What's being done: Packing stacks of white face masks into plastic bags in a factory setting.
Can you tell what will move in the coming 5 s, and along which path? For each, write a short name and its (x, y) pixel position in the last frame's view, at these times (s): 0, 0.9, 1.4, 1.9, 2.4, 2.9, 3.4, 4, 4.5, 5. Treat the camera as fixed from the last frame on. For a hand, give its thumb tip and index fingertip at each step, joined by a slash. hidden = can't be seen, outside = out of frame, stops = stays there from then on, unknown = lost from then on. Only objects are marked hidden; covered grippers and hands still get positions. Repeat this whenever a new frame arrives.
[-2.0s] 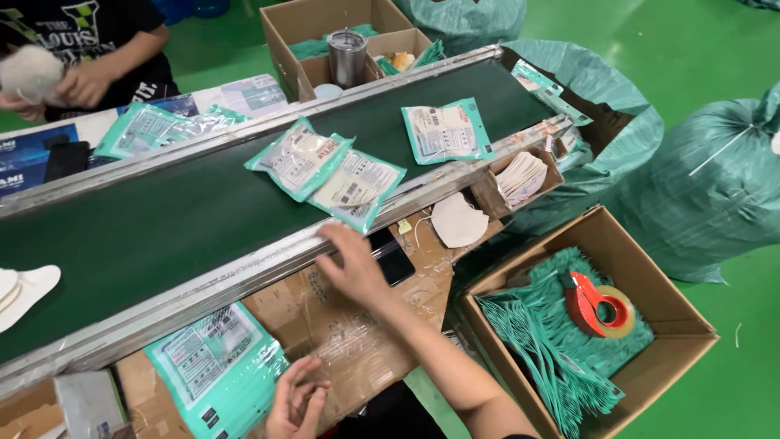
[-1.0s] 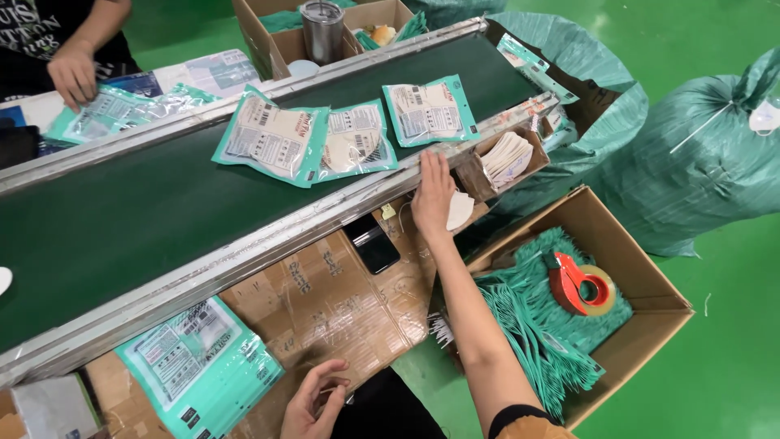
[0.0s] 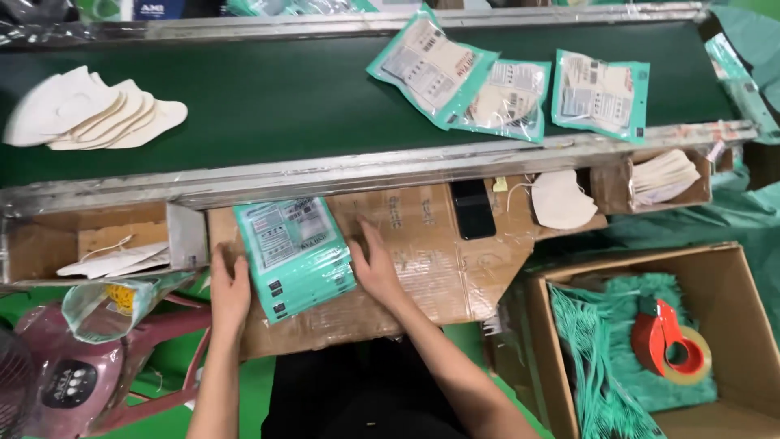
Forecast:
stack of white masks: (107, 116) (107, 116) (219, 103) (373, 180) (413, 249) (426, 250) (438, 251) (423, 273) (426, 261) (421, 238)
left hand: (243, 258)/(224, 241) (253, 255)/(239, 238) (268, 159)/(187, 107) (382, 205)/(395, 192) (415, 282)/(385, 218) (421, 275)/(397, 219) (424, 278)/(400, 217) (416, 288)/(397, 232) (405, 273)/(374, 226) (293, 277)/(297, 262)
right hand: (354, 243)/(361, 216) (323, 237)/(332, 216) (373, 229)/(357, 220) (419, 231)/(439, 185) (416, 273)/(443, 213) (423, 272)/(468, 206) (431, 264)/(469, 206) (408, 289)/(439, 231) (437, 266)/(431, 245) (434, 241)/(434, 229)

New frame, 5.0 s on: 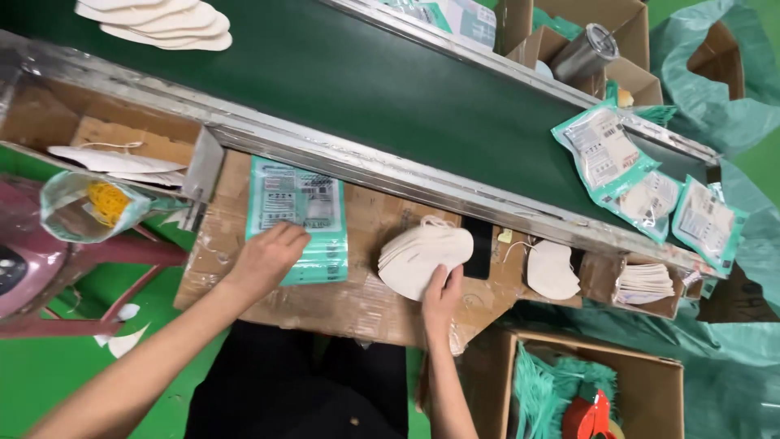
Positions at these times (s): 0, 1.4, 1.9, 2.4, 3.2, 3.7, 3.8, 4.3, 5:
stack of white masks: (422, 257) (348, 249) (358, 276) (368, 302) hidden hidden hidden hidden hidden
teal plastic mask bag: (296, 207) (297, 187) (355, 256) (346, 278) (406, 228) (551, 156) stops
stack of white masks: (158, 21) (158, 21) (158, 21) (158, 21) (158, 21) (366, 148) (406, 243) (405, 286) (407, 284)
left hand: (294, 249)/(304, 237) (327, 248)/(322, 221) (327, 275)/(342, 247) (301, 256)/(302, 250) (383, 217)/(366, 175) (379, 183)/(400, 165) (410, 253)/(433, 245) (401, 307)/(399, 233) (398, 299)/(395, 260)
right hand: (436, 265)/(439, 254) (368, 277)/(370, 257) (409, 291)/(417, 276) (439, 276)/(440, 273) (450, 243)/(457, 244) (439, 255)/(466, 219) (436, 273)/(456, 237) (412, 298)/(450, 259) (408, 304)/(428, 278)

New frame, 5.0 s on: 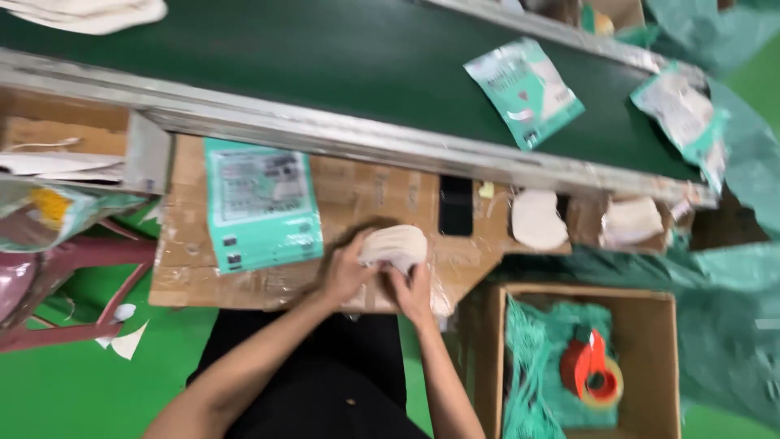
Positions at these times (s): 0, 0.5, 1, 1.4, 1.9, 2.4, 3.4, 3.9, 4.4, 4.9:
stack of white masks: (392, 248) (366, 225) (322, 224) (342, 237) (344, 257) (341, 233) (346, 263) (348, 290) (345, 277) hidden
teal plastic mask bag: (260, 191) (259, 193) (249, 177) (256, 199) (306, 193) (294, 202) (346, 251) (349, 283) (348, 269) (447, 77)
left hand: (381, 264)/(373, 224) (258, 244)/(267, 226) (278, 232)/(279, 219) (267, 227)/(263, 218) (247, 231)/(222, 214) (311, 251)/(308, 240) (308, 248)/(306, 238) (324, 262)/(322, 257) (330, 264)/(328, 250) (367, 357)/(376, 338)
right hand: (391, 266)/(409, 238) (383, 225)/(379, 208) (322, 219)/(318, 212) (327, 233)/(332, 227) (344, 232)/(347, 219) (348, 235)/(387, 206) (401, 247)/(409, 229) (400, 248)/(399, 249) (369, 254)/(373, 252) (372, 192)/(384, 165)

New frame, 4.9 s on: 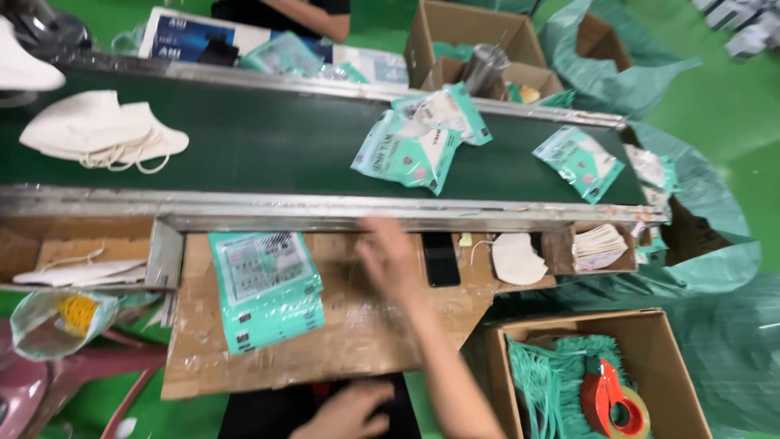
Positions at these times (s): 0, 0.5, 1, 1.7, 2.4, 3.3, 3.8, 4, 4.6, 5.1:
stack of white masks: (104, 130) (104, 130) (104, 130) (104, 130) (104, 130) (353, 258) (384, 312) (392, 317) (392, 301) (288, 314)
teal plastic mask bag: (264, 272) (264, 272) (264, 272) (264, 272) (264, 272) (264, 272) (264, 272) (264, 272) (264, 272) (246, 269)
left hand: (380, 415)/(387, 395) (367, 393)/(370, 393) (352, 368)/(354, 367) (342, 394)/(346, 388) (329, 373)/(331, 357) (356, 271)/(374, 252) (388, 341)/(367, 270) (390, 349)/(375, 278) (319, 326)/(320, 297) (274, 304)/(275, 295)
right hand: (360, 246)/(365, 222) (361, 326)/(358, 319) (360, 328)/(356, 324) (359, 332)/(354, 327) (365, 336)/(363, 331) (411, 299)/(436, 260) (390, 330)/(419, 277) (387, 335)/(427, 281) (416, 302)/(418, 289) (326, 288)/(324, 277)

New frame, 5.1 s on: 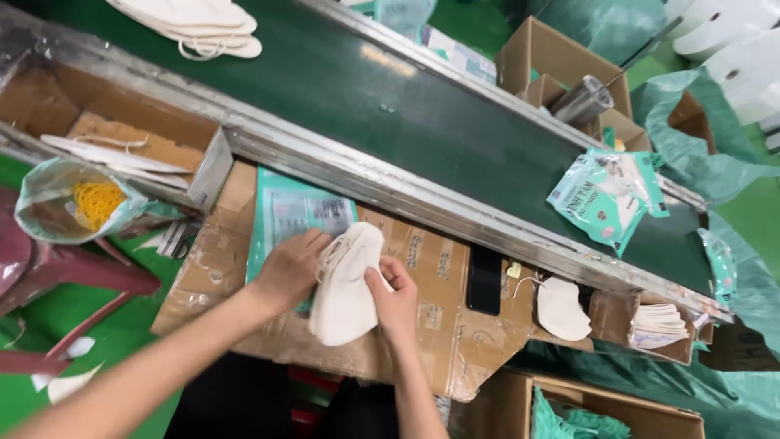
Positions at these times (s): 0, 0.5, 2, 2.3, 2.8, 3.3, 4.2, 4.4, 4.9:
stack of white masks: (346, 284) (381, 301) (408, 361) (408, 353) hidden hidden hidden hidden hidden
teal plastic mask bag: (305, 222) (370, 239) (395, 355) (394, 346) (532, 208) (560, 209) stops
stack of white masks: (189, 22) (189, 22) (189, 22) (189, 22) (336, 81) (448, 266) (428, 336) (434, 314) (341, 285)
left hand: (322, 269)/(327, 260) (372, 305)/(382, 293) (373, 312)/(374, 306) (389, 318)/(389, 314) (403, 168)/(395, 97) (443, 282)/(483, 261) (413, 332)/(419, 290) (383, 312)/(389, 282) (309, 279)/(316, 271)
right hand: (375, 271)/(374, 259) (397, 288)/(409, 281) (469, 323)/(467, 320) (453, 319)/(449, 322) (531, 243)/(566, 231) (460, 299)/(488, 262) (425, 338)/(450, 308) (454, 321)/(452, 305) (367, 279)/(366, 263)

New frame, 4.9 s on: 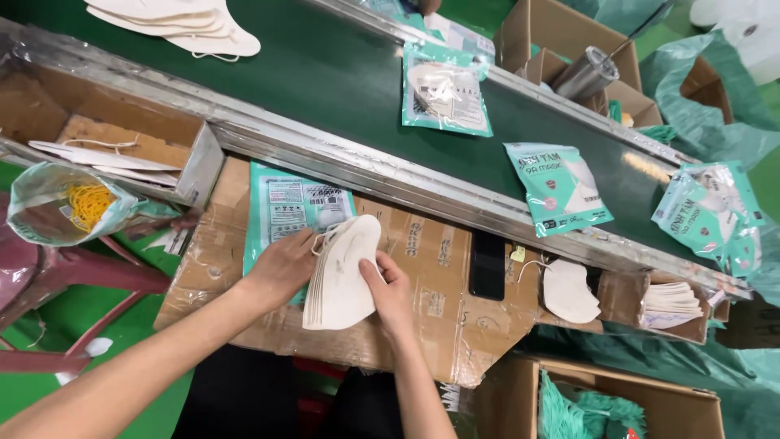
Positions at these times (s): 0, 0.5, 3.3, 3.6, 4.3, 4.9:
pile of empty teal bags: (292, 226) (292, 226) (292, 226) (292, 226) (316, 246) (291, 253)
stack of white masks: (342, 273) (349, 291) hidden hidden hidden hidden
teal plastic mask bag: (302, 217) (321, 228) (402, 337) (399, 337) (520, 176) (543, 160)
left hand: (305, 268)/(312, 259) (328, 258)/(334, 244) unknown
right hand: (363, 265)/(363, 250) (365, 278)/(375, 275) (460, 323)/(465, 323) (435, 329)/(440, 329) (549, 232)/(593, 216) (362, 244)/(370, 223)

